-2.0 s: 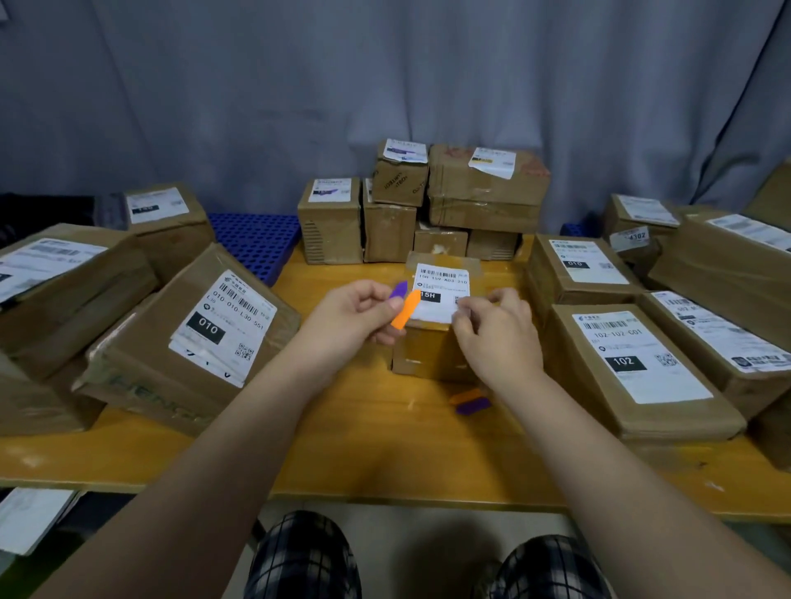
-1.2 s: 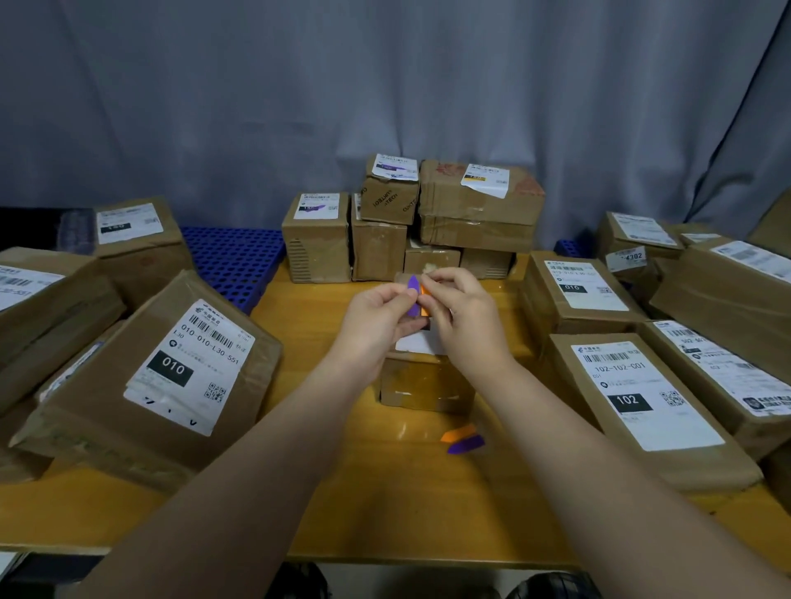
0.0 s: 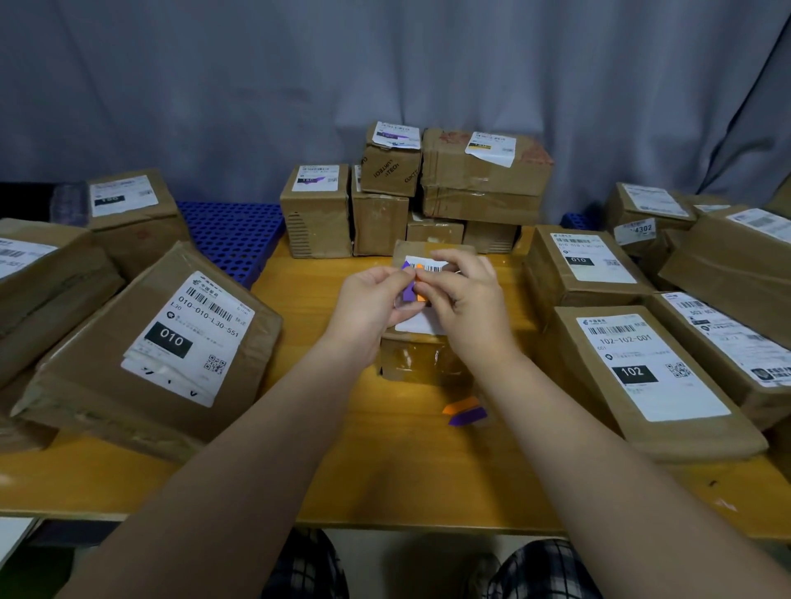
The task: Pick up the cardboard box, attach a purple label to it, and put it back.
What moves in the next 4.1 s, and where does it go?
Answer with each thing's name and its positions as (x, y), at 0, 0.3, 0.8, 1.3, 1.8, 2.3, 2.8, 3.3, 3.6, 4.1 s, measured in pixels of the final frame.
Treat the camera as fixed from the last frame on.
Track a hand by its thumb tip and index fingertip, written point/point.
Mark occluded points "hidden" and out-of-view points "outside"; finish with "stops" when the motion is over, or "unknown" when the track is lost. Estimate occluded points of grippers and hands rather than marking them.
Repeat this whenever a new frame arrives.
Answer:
cardboard box with yellow tape (15H label): (424, 336) (424, 336) (424, 336) (424, 336) (424, 336) (424, 336) (430, 310) (407, 265) (327, 136) (315, 143)
pad of purple and orange arrow labels: (412, 284) (405, 279) (415, 271) (383, 280) (392, 423) stops
translucent orange arrow label: hidden hidden hidden (411, 283) (439, 300) (428, 282) (426, 291) (304, 131) stops
left hand: (411, 271)/(418, 275) (411, 267)/(415, 270) (421, 272)/(423, 270) (385, 273)/(389, 270) (398, 426)/(388, 394) (441, 332)/(420, 267) (438, 326)/(422, 276) (396, 317)/(389, 258) (325, 220)/(304, 161) (299, 155)/(288, 122)
right hand: (423, 281)/(419, 267) (416, 283)/(419, 279) (411, 288)/(424, 278) (408, 290)/(415, 291) (444, 291)/(442, 300) (432, 263)/(437, 286) (432, 271)/(456, 264) (443, 264)/(446, 247) (376, 166)/(355, 144) (395, 132)/(398, 109)

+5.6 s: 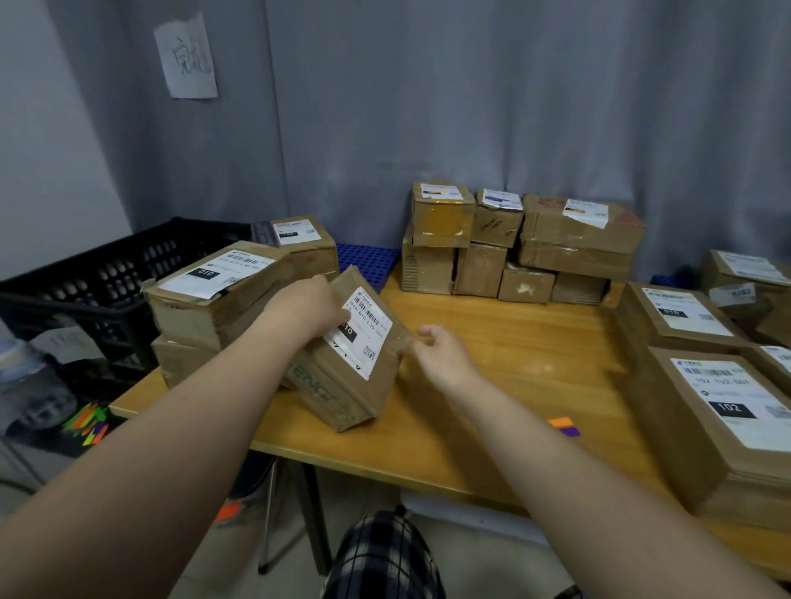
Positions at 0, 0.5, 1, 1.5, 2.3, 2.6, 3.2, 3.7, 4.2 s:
cardboard box with green HENGPIN print: (350, 350) (440, 282) (497, 312) (505, 303) (502, 338) (505, 340) stops
pad of purple and orange arrow labels: (493, 424) (493, 424) (493, 424) (493, 424) (493, 424) (494, 425) (480, 296) (502, 284) (491, 301)
left hand: (345, 309)/(320, 292) (410, 277)/(385, 247) (471, 331)/(447, 302) (482, 340)/(442, 301) (494, 410)/(486, 391) (496, 430)/(483, 403) (474, 293)/(484, 298) (492, 283)/(504, 285) (488, 295)/(499, 300)
right hand: (404, 336)/(412, 328) (467, 309)/(474, 287) (542, 323)/(552, 313) (539, 331)/(556, 308) (536, 352)/(523, 327) (525, 353)/(520, 333) (518, 328)/(520, 322) (507, 285)/(508, 260) (497, 302)/(493, 285)

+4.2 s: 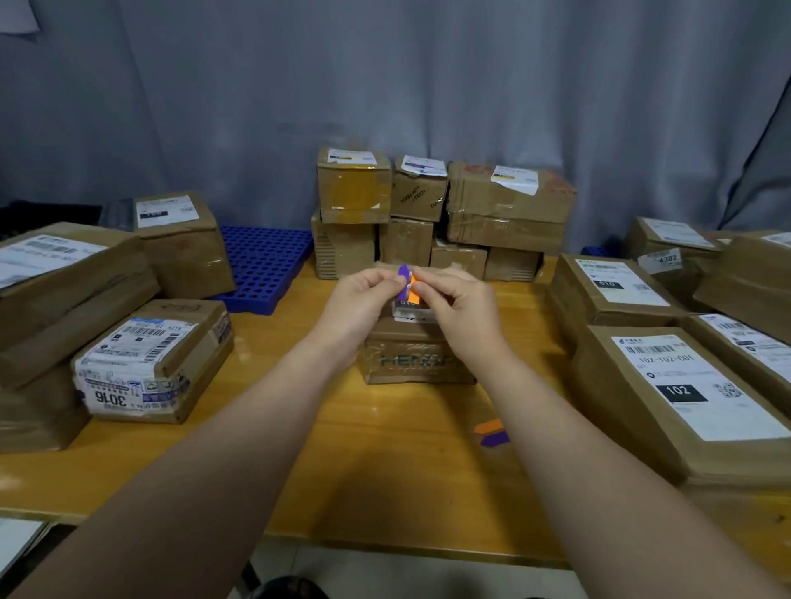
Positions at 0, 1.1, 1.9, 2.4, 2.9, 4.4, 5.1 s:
cardboard box with green HENGPIN print: (417, 341) (417, 341) (417, 341) (417, 341) (417, 341) (436, 311) (432, 298)
pad of purple and orange arrow labels: (408, 285) (412, 287) (417, 284) (394, 297) (396, 424) (392, 447) (392, 447)
translucent orange arrow label: hidden hidden hidden (410, 285) (437, 305) (430, 309) (323, 269)
left hand: (405, 279)/(417, 284) (415, 275)/(420, 285) (418, 264)/(427, 272) (394, 273)/(402, 281) (416, 425)/(408, 405) (424, 360)/(411, 283) (418, 350)/(408, 292)
right hand: (416, 286)/(411, 265) (414, 290)/(423, 285) (429, 267)/(424, 252) (422, 286)/(427, 285) (444, 305)/(446, 313) (441, 313)/(446, 322) (453, 305)/(491, 277)

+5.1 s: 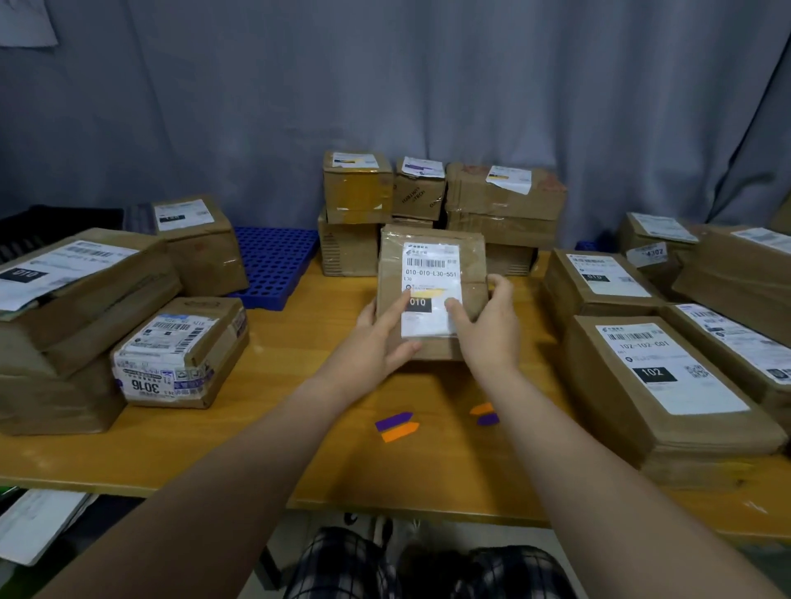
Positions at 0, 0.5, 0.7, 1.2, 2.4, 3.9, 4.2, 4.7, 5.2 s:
cardboard box with green HENGPIN print: (431, 293) (348, 298) (341, 283) (334, 287) stops
small cardboard box marked 2-3-3: (179, 352) (179, 352) (179, 352) (185, 342) (425, 283) (437, 329) stops
pad of purple and orange arrow labels: (397, 427) (397, 427) (397, 427) (397, 427) (397, 427) (391, 325) (409, 317) (404, 332) (405, 336)
left hand: (419, 340)/(409, 287) (326, 284)/(308, 279) (318, 280)/(303, 273) (256, 338)/(209, 308) (400, 339)/(384, 288) (400, 335)/(402, 324) (399, 325)/(420, 316) (400, 304)/(417, 320) (396, 304)/(417, 320)
right hand: (451, 298)/(486, 273) (365, 309)/(369, 280) (356, 292)/(362, 270) (328, 306)/(333, 276) (436, 319)/(455, 290) (404, 334)/(397, 318) (412, 326)/(408, 304) stops

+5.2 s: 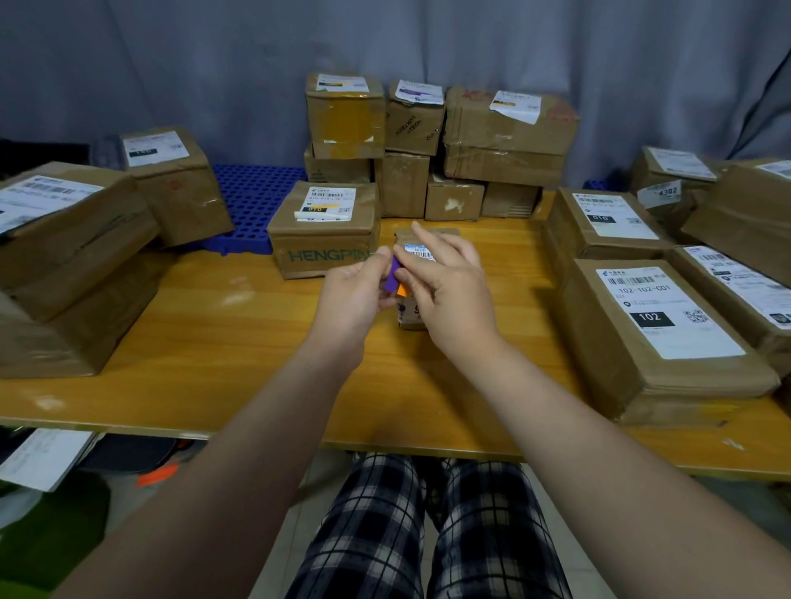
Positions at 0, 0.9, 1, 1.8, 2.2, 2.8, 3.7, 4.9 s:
small cardboard box marked 2-3-3: (423, 269) (423, 269) (423, 269) (430, 274) (429, 261) (425, 261) (406, 230) (394, 214)
long cardboard box with 010 label: (62, 235) (62, 235) (62, 235) (62, 235) (62, 235) (62, 235) (62, 235) (28, 251)
pad of purple and orange arrow labels: (394, 279) (391, 286) (393, 286) (384, 360) stops
translucent purple arrow label: hidden hidden hidden (437, 241) (414, 267) (411, 280) (400, 212) (400, 212)
left hand: (385, 245)/(407, 262) (385, 269)/(396, 277) (387, 267)/(396, 276) (408, 237)/(405, 261) (411, 277)/(393, 247) (411, 290)/(387, 249) (367, 244)/(361, 211) (108, 204)/(64, 152)
right hand: (401, 267)/(392, 247) (392, 283)/(398, 278) (393, 279)/(402, 279) (449, 241)/(444, 249) (419, 260)/(423, 271) (413, 273)/(440, 275) (408, 239)/(416, 219) (192, 216)/(191, 212)

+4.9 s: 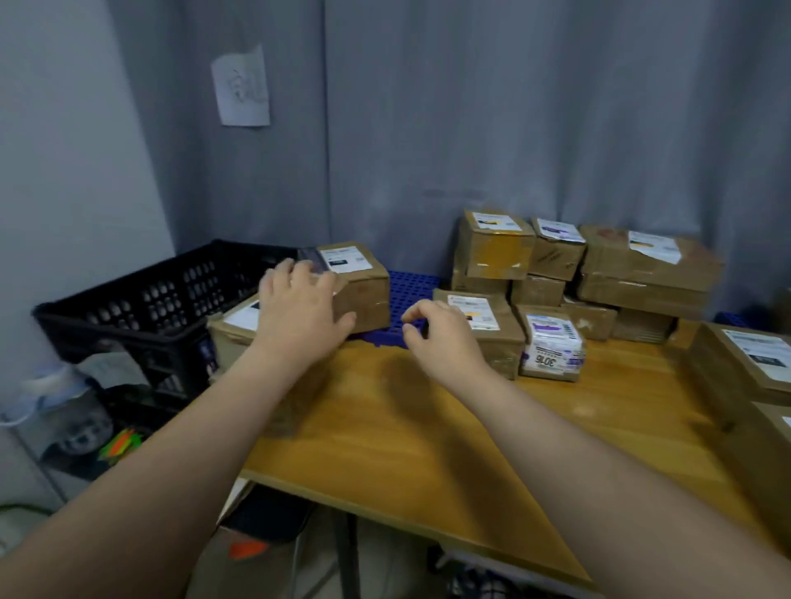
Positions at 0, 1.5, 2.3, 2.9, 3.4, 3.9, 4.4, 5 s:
long cardboard box with 010 label: (266, 331) (605, 351) (608, 391) (590, 436) stops
pad of purple and orange arrow labels: (547, 475) (547, 475) (524, 461) (556, 351) (595, 361) (593, 380) (599, 386) (594, 395)
left hand: (353, 309)/(330, 270) (566, 384)/(554, 349) (524, 465)/(501, 437) (535, 343)/(550, 356) (580, 363)/(602, 363) (582, 354)/(605, 375) (588, 361)/(608, 369) (580, 374)/(603, 382)
right hand: (405, 322)/(402, 318) (607, 390)/(635, 358) (612, 393)/(623, 394) (586, 367)/(588, 338) (595, 365)/(584, 339) (590, 373)/(574, 349) (596, 378)/(581, 351) (595, 388)/(581, 367)

